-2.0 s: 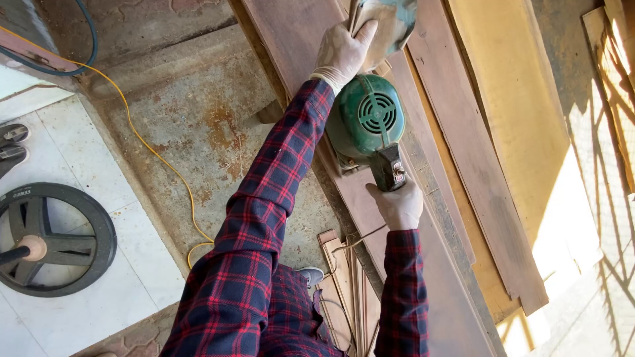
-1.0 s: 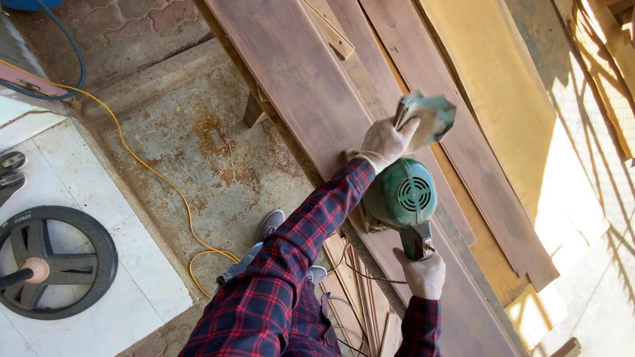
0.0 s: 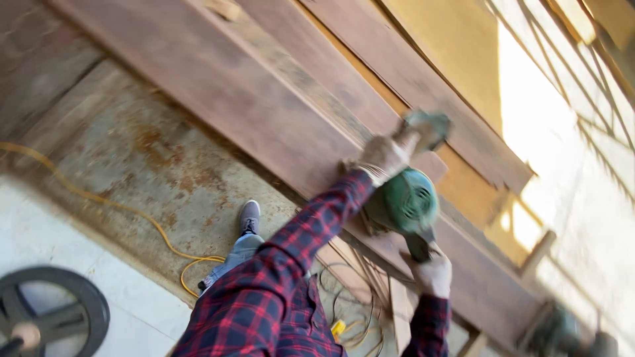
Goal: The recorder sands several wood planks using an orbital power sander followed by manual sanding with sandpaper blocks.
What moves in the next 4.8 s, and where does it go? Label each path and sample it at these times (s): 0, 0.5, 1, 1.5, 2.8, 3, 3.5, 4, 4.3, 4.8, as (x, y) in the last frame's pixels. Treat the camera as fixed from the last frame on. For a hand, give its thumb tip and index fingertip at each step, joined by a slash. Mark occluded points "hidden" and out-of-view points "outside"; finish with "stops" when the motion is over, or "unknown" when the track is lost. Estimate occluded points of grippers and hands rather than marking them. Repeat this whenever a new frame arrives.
green orbital power sander: (405, 205) (402, 208) (462, 276) (491, 308) (542, 335) (535, 326) (490, 285) (460, 269) (471, 291) (519, 351)
folded blue and tan sandpaper: (424, 132) (424, 133) (499, 216) (542, 262) (599, 302) (595, 291) (545, 239) (507, 212) (518, 236) (576, 313)
left hand: (416, 136)/(399, 150) (422, 134)/(414, 136) (498, 217)/(486, 214) (542, 263)/(531, 254) (600, 303)/(581, 291) (596, 292)/(576, 279) (544, 240)/(532, 237) (508, 215)/(501, 208) (517, 237)/(506, 234) (573, 314)/(556, 309)
right hand: (403, 254)/(419, 246) (395, 260)/(410, 258) (446, 318)/(459, 325) (462, 348)/(477, 351) outside outside (457, 328)/(466, 329) (433, 316)/(441, 321) (447, 334)/(453, 339) outside

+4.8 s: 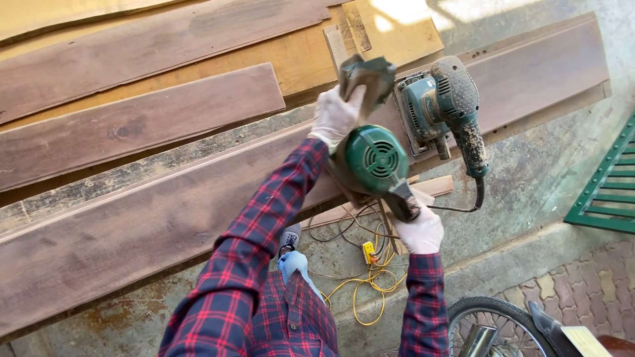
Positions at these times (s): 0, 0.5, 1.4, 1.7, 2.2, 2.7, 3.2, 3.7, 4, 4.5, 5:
green orbital power sander: (374, 164) (387, 150) (296, 169) (298, 168) (383, 141) (390, 132) (324, 163) (261, 189) (238, 194) (181, 199) (111, 212)
folded blue and tan sandpaper: (368, 81) (394, 64) (231, 119) (236, 111) (367, 56) (385, 44) (289, 82) (200, 121) (170, 131) (94, 143) outside
left hand: (362, 89)/(359, 96) (387, 71)/(380, 82) (228, 127)/(232, 133) (232, 118)/(241, 127) (361, 64)/(355, 74) (381, 53)/(374, 60) (284, 93)/(282, 92) (192, 132)/(198, 130) (163, 143)/(177, 142) (88, 156)/(114, 160) outside/(23, 189)
right hand: (386, 213)/(401, 204) (392, 206)/(409, 196) (348, 185)/(358, 177) (350, 189)/(357, 182) (400, 189)/(417, 178) (400, 185)/(418, 179) (354, 208)/(370, 192) (301, 228)/(320, 208) (283, 231)/(306, 216) (234, 231)/(251, 210) (182, 227)/(193, 200)

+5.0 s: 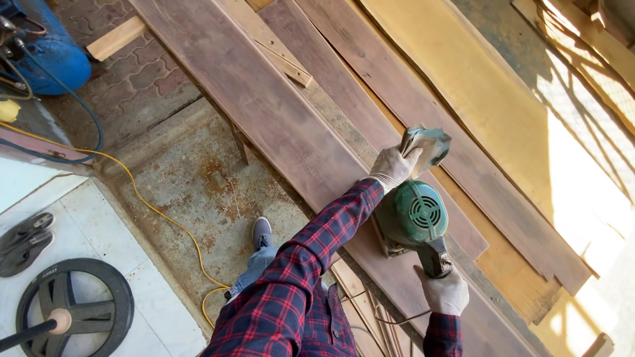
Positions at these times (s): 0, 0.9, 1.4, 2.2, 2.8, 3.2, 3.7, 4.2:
green orbital power sander: (415, 216) (340, 148) (292, 96) (313, 118) (384, 189) (413, 230) (401, 241) (336, 207)
folded blue and tan sandpaper: (427, 148) (335, 80) (283, 23) (317, 47) (401, 117) (420, 156) (392, 172) (319, 139)
left hand: (421, 148)/(412, 155) (329, 80)/(327, 88) (277, 25)/(280, 40) (309, 47)/(309, 63) (393, 115)/(386, 135) (410, 159)/(405, 173) (380, 171)/(373, 188) (309, 142)/(308, 163)
right hand: (415, 269)/(437, 269) (353, 195)/(373, 188) (304, 144)/(324, 139) (316, 171)/(336, 167) (380, 241)/(400, 245) (416, 282)/(435, 288) (419, 289)/(445, 294) (356, 254)/(380, 246)

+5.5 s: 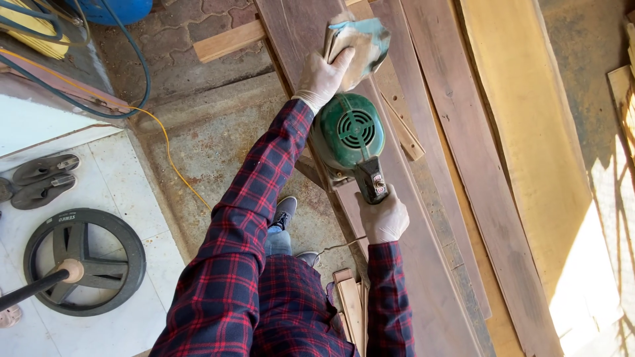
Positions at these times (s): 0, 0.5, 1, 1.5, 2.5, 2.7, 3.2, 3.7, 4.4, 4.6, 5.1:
green orbital power sander: (351, 136) (373, 166) (434, 237) (448, 268) (458, 300) (478, 329) outside outside outside outside (481, 307)
folded blue and tan sandpaper: (358, 48) (389, 81) (474, 168) (494, 209) (502, 239) (526, 275) (572, 356) outside outside (556, 341) (527, 252)
left hand: (352, 50)/(346, 66) (380, 85)/(370, 101) (464, 169)/(446, 177) (484, 210)/(465, 213) (498, 240)/(480, 240) (523, 276)/(500, 277) (566, 356)/(540, 344) outside outside/(538, 353) (549, 343)/(536, 326) (521, 253)/(506, 243)
right hand: (357, 195)/(380, 186) (371, 223)/(392, 223) (419, 286)/(438, 292) (431, 314)/(444, 324) (443, 349)/(457, 352) outside outside outside outside outside (464, 349)/(477, 354)

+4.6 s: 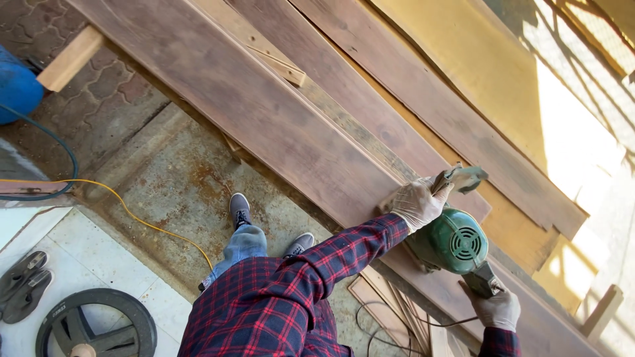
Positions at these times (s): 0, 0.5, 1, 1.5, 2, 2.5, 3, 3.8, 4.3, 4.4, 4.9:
green orbital power sander: (452, 243) (404, 189) (352, 141) (302, 91) (261, 43) outside outside (328, 94) (382, 141) (383, 141) (345, 119)
folded blue and tan sandpaper: (460, 179) (400, 117) (340, 63) (285, 9) outside outside outside (334, 13) (392, 63) (393, 64) (341, 37)
left hand: (451, 184)/(445, 178) (391, 121)/(386, 121) (330, 67)/(334, 74) (278, 12)/(279, 26) outside outside outside (324, 13)/(323, 36) (382, 65)/(382, 69) (382, 66)/(381, 72) (329, 37)/(332, 43)
right hand: (462, 286)/(480, 283) (416, 236)/(434, 235) (369, 190)/(392, 190) (320, 142)/(343, 135) (280, 95)/(302, 90) (209, 43)/(234, 39) (194, 34)/(216, 31) (330, 149)/(351, 151) (383, 192)/(400, 193) (386, 192)/(402, 190) (353, 173)/(371, 169)

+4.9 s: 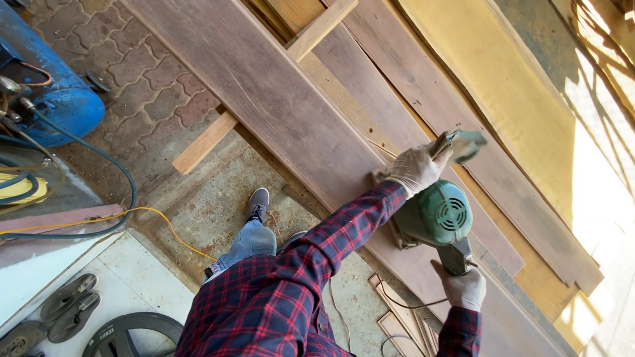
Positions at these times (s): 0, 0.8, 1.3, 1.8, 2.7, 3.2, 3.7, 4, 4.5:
green orbital power sander: (440, 216) (316, 135) (258, 101) (308, 143) (437, 238) (436, 235) (388, 177) (350, 140) (293, 77)
folded blue and tan sandpaper: (458, 146) (311, 51) (237, 13) (302, 56) (462, 170) (460, 166) (401, 99) (360, 54) outside
left hand: (450, 148)/(442, 144) (304, 54)/(301, 73) (231, 21)/(231, 43) (294, 61)/(291, 80) (453, 172)/(440, 179) (453, 169)/(443, 169) (393, 104)/(386, 113) (352, 61)/(346, 76) outside/(279, 5)
right hand: (434, 264)/(450, 261) (325, 193)/(346, 192) (277, 161)/(299, 154) (319, 200)/(340, 190) (429, 286)/(445, 288) (427, 283)/(444, 285) (385, 233)/(403, 233) (347, 200)/(369, 199) (301, 146)/(325, 145)

